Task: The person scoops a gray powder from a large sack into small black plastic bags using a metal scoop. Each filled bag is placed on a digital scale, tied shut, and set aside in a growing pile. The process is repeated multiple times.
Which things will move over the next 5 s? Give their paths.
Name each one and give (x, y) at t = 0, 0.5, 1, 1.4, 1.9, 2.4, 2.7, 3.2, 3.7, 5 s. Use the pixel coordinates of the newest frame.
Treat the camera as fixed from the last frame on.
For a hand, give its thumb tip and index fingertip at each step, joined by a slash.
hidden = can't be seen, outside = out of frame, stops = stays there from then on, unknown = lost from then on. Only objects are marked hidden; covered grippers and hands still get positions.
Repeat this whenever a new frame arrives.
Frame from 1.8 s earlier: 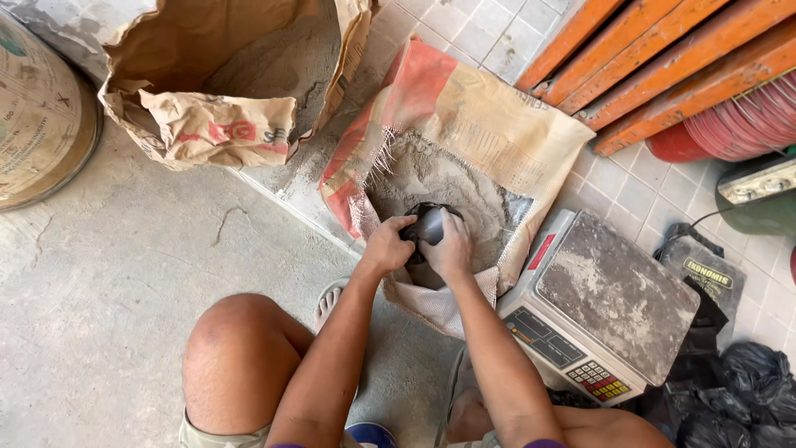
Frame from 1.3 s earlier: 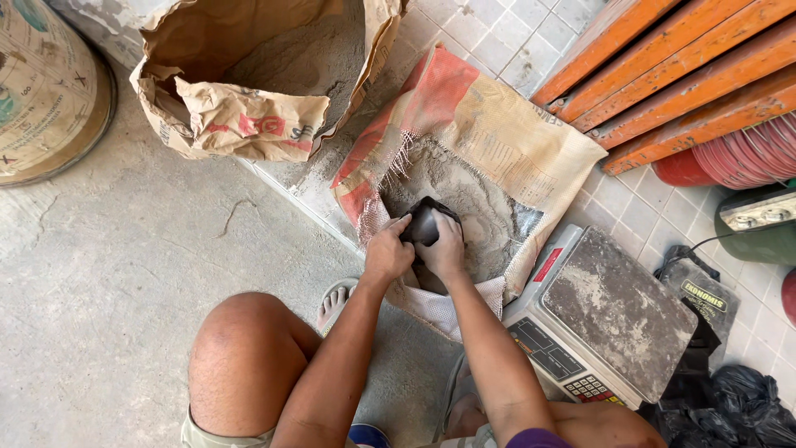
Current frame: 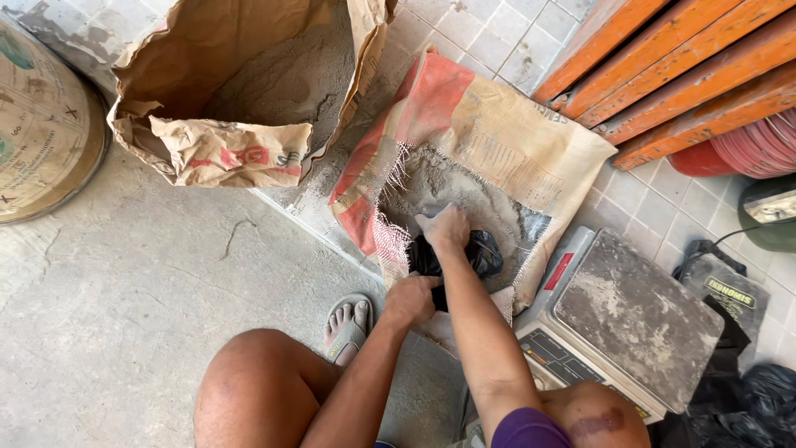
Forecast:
small gray metal scoop cup: (432, 213) (387, 209) (415, 196) (465, 219) (448, 244) (463, 218) (483, 204) (430, 166) (411, 181) (472, 226)
small black plastic bag: (455, 259) (458, 257) (442, 264) (449, 259) (452, 246) (430, 247) (433, 242) (420, 239) stops
left hand: (427, 300)/(444, 282) (421, 290)/(417, 293) (417, 278)/(426, 253) (417, 252)/(432, 237) (413, 252)/(422, 231) (405, 253)/(407, 230) (408, 253)/(397, 230) (403, 252)/(393, 239) (397, 242)/(393, 241) (398, 234)/(394, 230)
right hand: (415, 216)/(450, 209) (381, 197)/(399, 201) (423, 196)/(428, 196) (475, 224)/(478, 218) (440, 255)/(464, 222) (455, 236)/(483, 216) (473, 199)/(507, 205) (414, 169)/(447, 159) (418, 182)/(428, 177) (455, 244)/(489, 225)

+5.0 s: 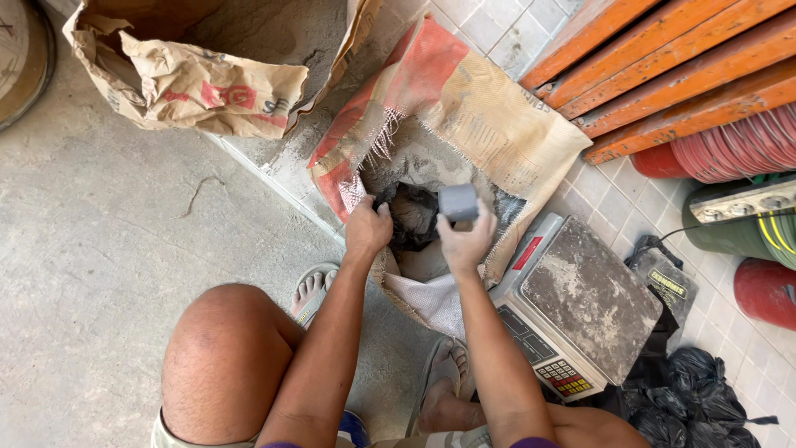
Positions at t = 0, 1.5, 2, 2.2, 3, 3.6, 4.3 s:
small gray metal scoop cup: (458, 203) (401, 161) (410, 170) (437, 184) (412, 212) (460, 217) (470, 237)
small black plastic bag: (409, 215) (395, 224) (408, 222) (410, 218) (407, 214) (411, 221) (412, 228)
left hand: (384, 204)/(378, 201) (398, 229)/(393, 236) (390, 202)/(390, 205) (389, 198)/(394, 200) (386, 201)/(387, 193) (387, 215)/(389, 212) (397, 201)/(402, 212)
right hand: (439, 219)/(474, 202) (383, 171)/(410, 169) (416, 175)/(419, 176) (443, 189)/(446, 182) (410, 237)/(420, 197) (455, 214)/(475, 215) (408, 221)/(413, 229)

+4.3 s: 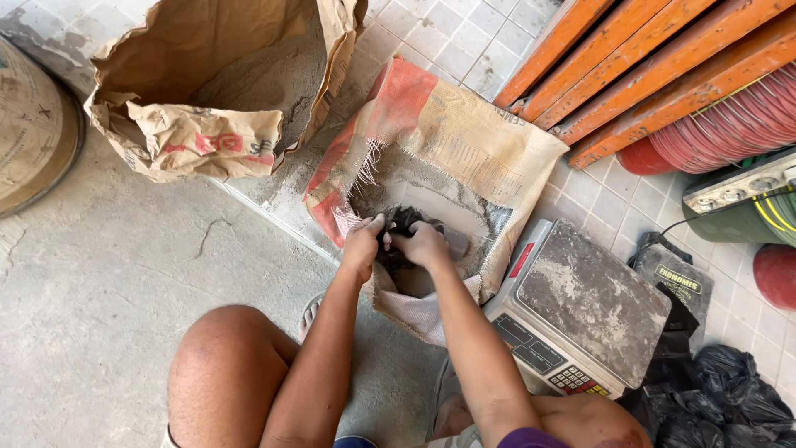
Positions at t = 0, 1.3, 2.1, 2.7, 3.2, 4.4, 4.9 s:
small gray metal scoop cup: (455, 241) hidden (431, 198) (361, 199) (432, 198) (420, 222) (450, 223)
small black plastic bag: (399, 239) (415, 249) (403, 246) (372, 236) (410, 249) (399, 255) (413, 252)
left hand: (382, 215)/(388, 225) (385, 216)/(383, 220) (403, 281)/(396, 284) (390, 278)/(390, 279) (401, 237)/(406, 230) (395, 221)/(395, 210) (403, 249)/(390, 252)
right hand: (395, 232)/(401, 240) (438, 233)/(442, 232) (413, 204)/(438, 198) (351, 194)/(370, 193) (435, 196)/(440, 188) (407, 240)/(431, 209) (456, 219)/(464, 226)

